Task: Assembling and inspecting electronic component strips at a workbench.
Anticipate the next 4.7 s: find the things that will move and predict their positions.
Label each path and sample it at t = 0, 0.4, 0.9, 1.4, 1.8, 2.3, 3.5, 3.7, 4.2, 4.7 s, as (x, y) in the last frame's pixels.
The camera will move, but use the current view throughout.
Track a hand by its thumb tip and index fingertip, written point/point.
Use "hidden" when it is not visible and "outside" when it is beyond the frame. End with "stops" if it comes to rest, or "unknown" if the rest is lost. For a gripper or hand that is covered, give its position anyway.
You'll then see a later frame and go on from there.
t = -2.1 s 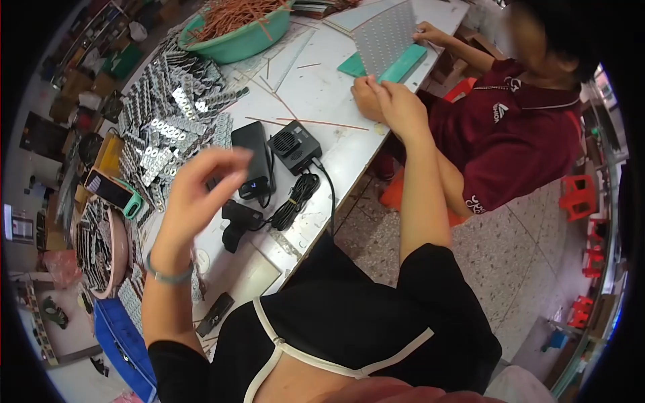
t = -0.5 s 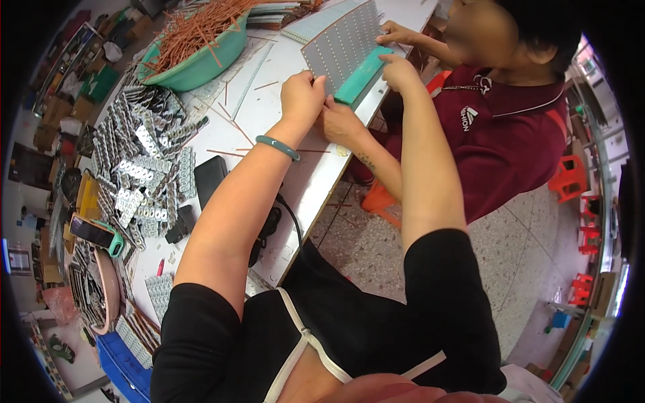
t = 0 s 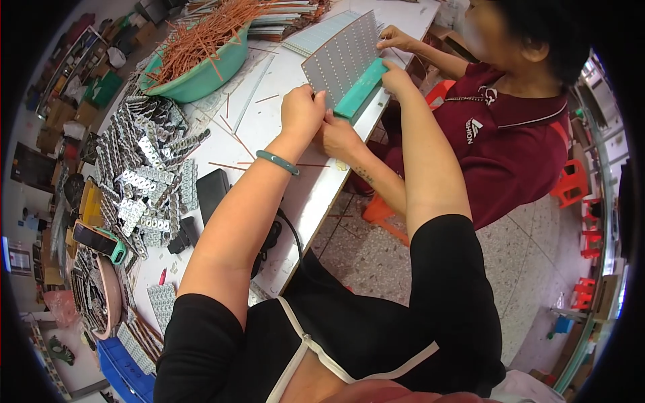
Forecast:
gray perforated circuit board panel: (341, 56) (354, 58) (341, 54) stops
left hand: (325, 94)/(315, 102) (331, 92)/(319, 97) (325, 95)/(315, 100) (317, 110)/(299, 91) (267, 180)/(255, 147) (237, 254)/(224, 217) (180, 358)/(166, 337) (173, 362)/(161, 342) (161, 369)/(155, 350) (156, 366)/(153, 344)
right hand: (387, 77)/(381, 60) (390, 71)/(393, 64) (351, 94)/(349, 81) (294, 231)/(283, 222) (290, 243)/(278, 234) (278, 246)/(268, 237) (232, 281)/(224, 273) (224, 284)/(216, 276) (210, 292)/(203, 287) (215, 286)/(207, 281)

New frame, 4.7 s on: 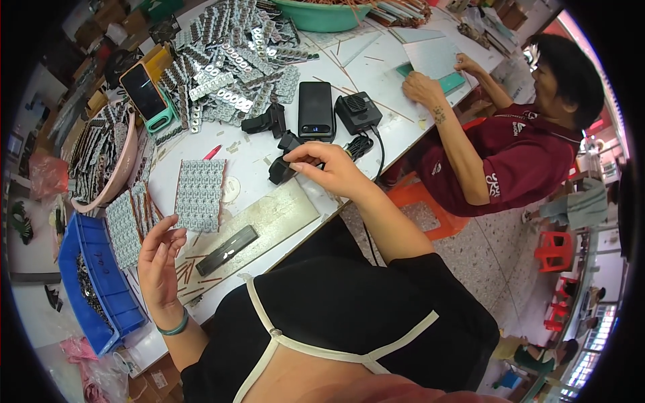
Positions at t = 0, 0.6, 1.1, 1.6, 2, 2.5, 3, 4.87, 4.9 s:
patterned circuit board panel with round components: (200, 195) (200, 195) (201, 194) (186, 191) (210, 228) (218, 223) (218, 222) (238, 184) (238, 193)
left hand: (162, 245)/(167, 219) (159, 256)/(159, 244) (177, 215)/(165, 200) (181, 231)/(176, 209) (198, 257)/(199, 250) (202, 259)/(200, 268) (201, 261)/(198, 265) (193, 257)/(187, 248) (189, 257)/(181, 247)
right hand: (297, 166)/(289, 160) (310, 158)/(301, 149) (230, 194)/(223, 167) (217, 194)/(207, 170) (241, 218)/(224, 195) (254, 218)/(255, 207) (256, 216)/(250, 203) (261, 185)/(257, 170) (258, 193)/(253, 178)

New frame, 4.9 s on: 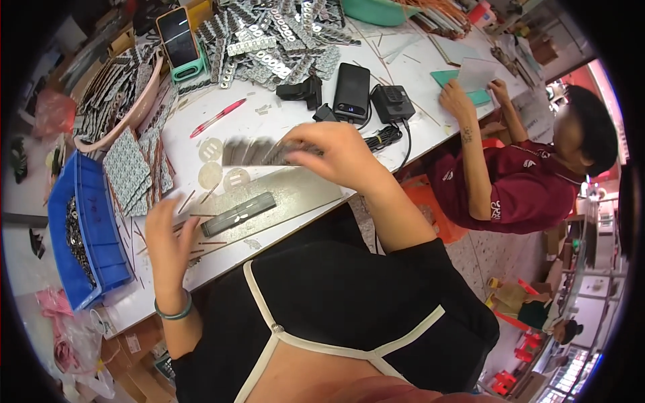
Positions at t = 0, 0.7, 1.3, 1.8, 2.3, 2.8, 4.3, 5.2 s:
patterned circuit board panel with round components: (270, 152) (232, 187) (238, 187) (195, 177) (121, 211) (205, 177) (209, 147) (231, 173)
left hand: (197, 213)/(191, 201) (204, 215)/(201, 208) (211, 217)/(205, 216) (181, 201)/(186, 199) (129, 249)/(130, 232) (163, 210)/(181, 206) (235, 212)/(234, 194) (174, 172)/(197, 168)
right hand: (291, 156)/(289, 140) (269, 186)/(266, 175) (277, 189)/(277, 177) (269, 177)/(262, 164) (188, 224)/(180, 208) (245, 167)/(234, 158) (237, 177)/(229, 152) (259, 163)/(252, 136)

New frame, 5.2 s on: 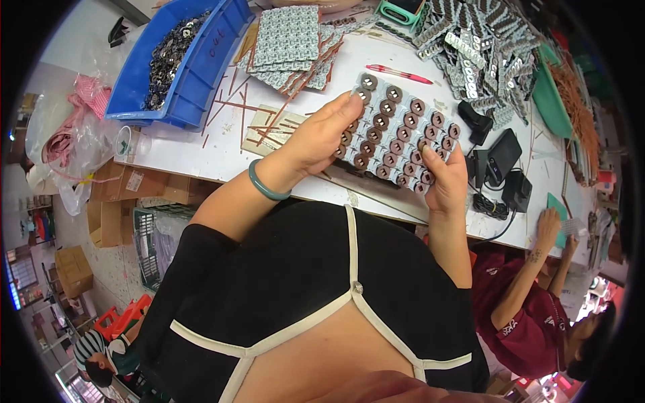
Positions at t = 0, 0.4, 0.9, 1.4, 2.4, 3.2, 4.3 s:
patterned circuit board panel with round components: (397, 132) (388, 141) (385, 136) (382, 135) (387, 115) (380, 118) (389, 139)
left hand: (357, 84)/(377, 101) (362, 110)/(384, 110) (372, 121)/(392, 120) (366, 133)/(389, 130) (369, 127)/(383, 104) (362, 124)/(374, 101) (381, 116)/(395, 144)
right hand: (423, 146)/(429, 119) (409, 145)/(414, 119) (392, 142)/(392, 120) (421, 145)/(398, 132) (388, 130)/(398, 103) (389, 135)/(394, 112) (436, 99)/(393, 112)

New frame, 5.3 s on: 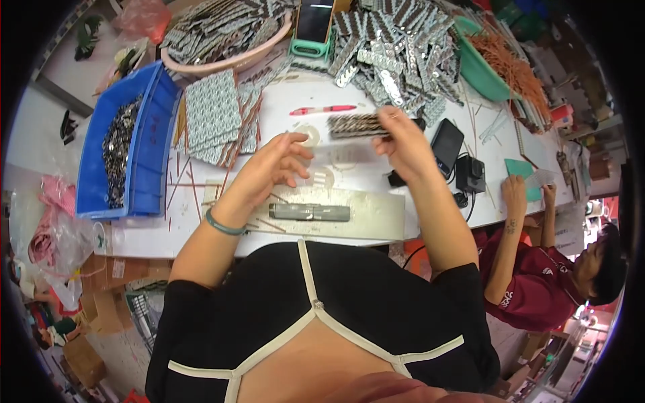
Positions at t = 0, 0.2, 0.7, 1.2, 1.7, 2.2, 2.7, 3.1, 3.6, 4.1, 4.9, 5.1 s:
patterned circuit board panel with round components: (359, 125) (388, 58) (370, 2) hidden hidden hidden hidden hidden hidden hidden hidden hidden
patterned circuit board panel with round components: (213, 108) (213, 108) (213, 108) (213, 108) (273, 85) (313, 187) (320, 187) (312, 174) (277, 140) (197, 132) (306, 191) (310, 189)
left hand: (288, 138)/(307, 142) (308, 168)/(308, 151) (312, 169)/(310, 159) (317, 171)/(313, 162) (301, 171)/(297, 157) (289, 200)/(289, 191) (289, 206)/(286, 196) (286, 190)/(278, 192) (250, 163)/(255, 159) (173, 171)/(171, 154) (286, 192)/(285, 175) (282, 192)/(281, 179)
right hand: (383, 111)/(377, 112) (411, 56)/(409, 57) (370, 5)/outside (233, 103)/(263, 98) (331, 73)/(336, 65) (346, 208)/(346, 180) (355, 201)/(360, 188) (343, 191)/(346, 178) (328, 204)/(329, 187) (285, 177)/(285, 168) (347, 188)/(339, 168) (350, 197)/(349, 179)

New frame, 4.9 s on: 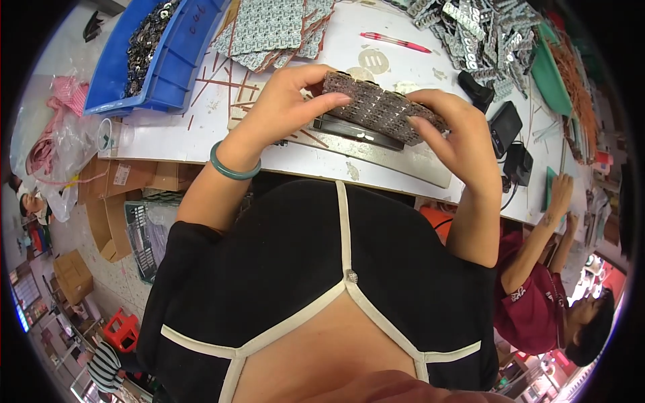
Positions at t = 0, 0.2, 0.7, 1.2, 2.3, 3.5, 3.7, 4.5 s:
patterned circuit board panel with round components: (381, 107) (380, 109) (383, 106) (363, 75) (336, 47) (310, 17) (365, 53) (436, 97)
left hand: (347, 106)/(350, 88) (342, 106)/(343, 92) (337, 107)/(315, 107) (333, 72)/(331, 82) (287, 56)/(310, 49) (287, 43)/(291, 35) (322, 76)/(322, 57) (295, 60)/(301, 51)
right hand: (417, 123)/(416, 98) (411, 135)/(415, 116) (413, 132)/(416, 123) (423, 120)/(420, 112) (361, 67)/(356, 80) (375, 63)/(379, 44) (402, 76)/(394, 50) (459, 115)/(471, 86)

